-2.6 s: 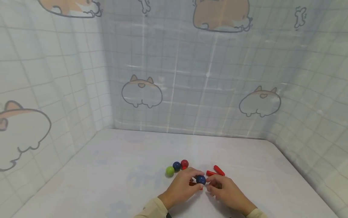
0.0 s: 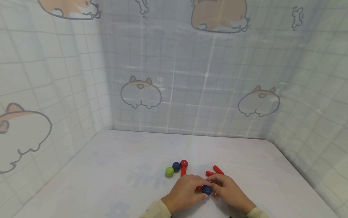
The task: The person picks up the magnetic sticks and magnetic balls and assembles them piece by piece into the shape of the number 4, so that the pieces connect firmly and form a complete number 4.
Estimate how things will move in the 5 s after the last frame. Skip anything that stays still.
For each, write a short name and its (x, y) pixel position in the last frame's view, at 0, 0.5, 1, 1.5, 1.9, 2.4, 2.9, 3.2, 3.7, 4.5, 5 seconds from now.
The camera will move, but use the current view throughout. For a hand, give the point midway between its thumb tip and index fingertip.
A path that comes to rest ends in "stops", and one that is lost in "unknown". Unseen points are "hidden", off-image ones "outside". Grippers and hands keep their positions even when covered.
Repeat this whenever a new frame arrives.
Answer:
left hand: (205, 192) (205, 193) (203, 192) (194, 184) (181, 183) (181, 185) stops
right hand: (203, 185) (203, 186) (200, 189) (200, 188) (199, 188) (199, 190) (199, 189) (199, 188) (199, 188) (206, 183) (219, 171)

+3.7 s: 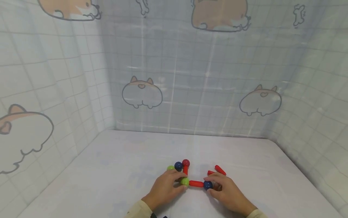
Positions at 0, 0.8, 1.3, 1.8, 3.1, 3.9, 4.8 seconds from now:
red magnetic stick: (220, 170) (220, 170) (220, 170) (219, 172) (225, 173) (227, 169) (214, 162)
right hand: (200, 188) (207, 182) (220, 171) (217, 171) (219, 175) (222, 168) (210, 160)

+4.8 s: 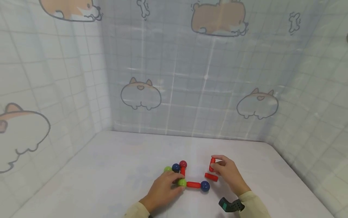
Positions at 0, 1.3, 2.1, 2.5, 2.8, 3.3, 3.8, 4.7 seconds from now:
red magnetic stick: (212, 164) (205, 171) (205, 173) stops
red magnetic stick: (212, 177) (212, 177) (212, 177) (212, 177) (212, 177) (212, 177) (212, 177) (219, 184)
right hand: (208, 162) (199, 168) (198, 171) (198, 172) (198, 171) (198, 171) (201, 173) (205, 189)

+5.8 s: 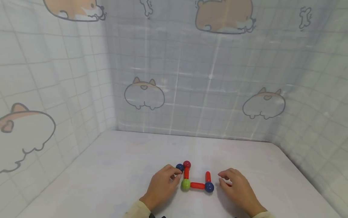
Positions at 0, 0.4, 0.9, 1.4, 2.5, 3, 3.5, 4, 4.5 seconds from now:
green magnetic ball: (172, 172) (172, 172) (172, 172) (171, 173) (187, 166) (197, 164) (201, 164) (203, 166) (205, 166)
left hand: (177, 177) (169, 172) (169, 173) (168, 175) (185, 164) (196, 165) (200, 165) (200, 167) (202, 166)
right hand: (215, 181) (208, 185) (204, 187) (201, 190) stops

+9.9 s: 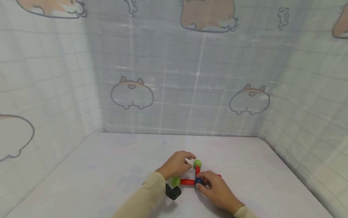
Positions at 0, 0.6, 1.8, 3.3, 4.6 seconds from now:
red magnetic stick: (219, 176) (219, 176) hidden (215, 177) (208, 180)
left hand: (189, 165) (174, 169) (175, 184) stops
right hand: (192, 183) (191, 183) (203, 175) (207, 180) (201, 176)

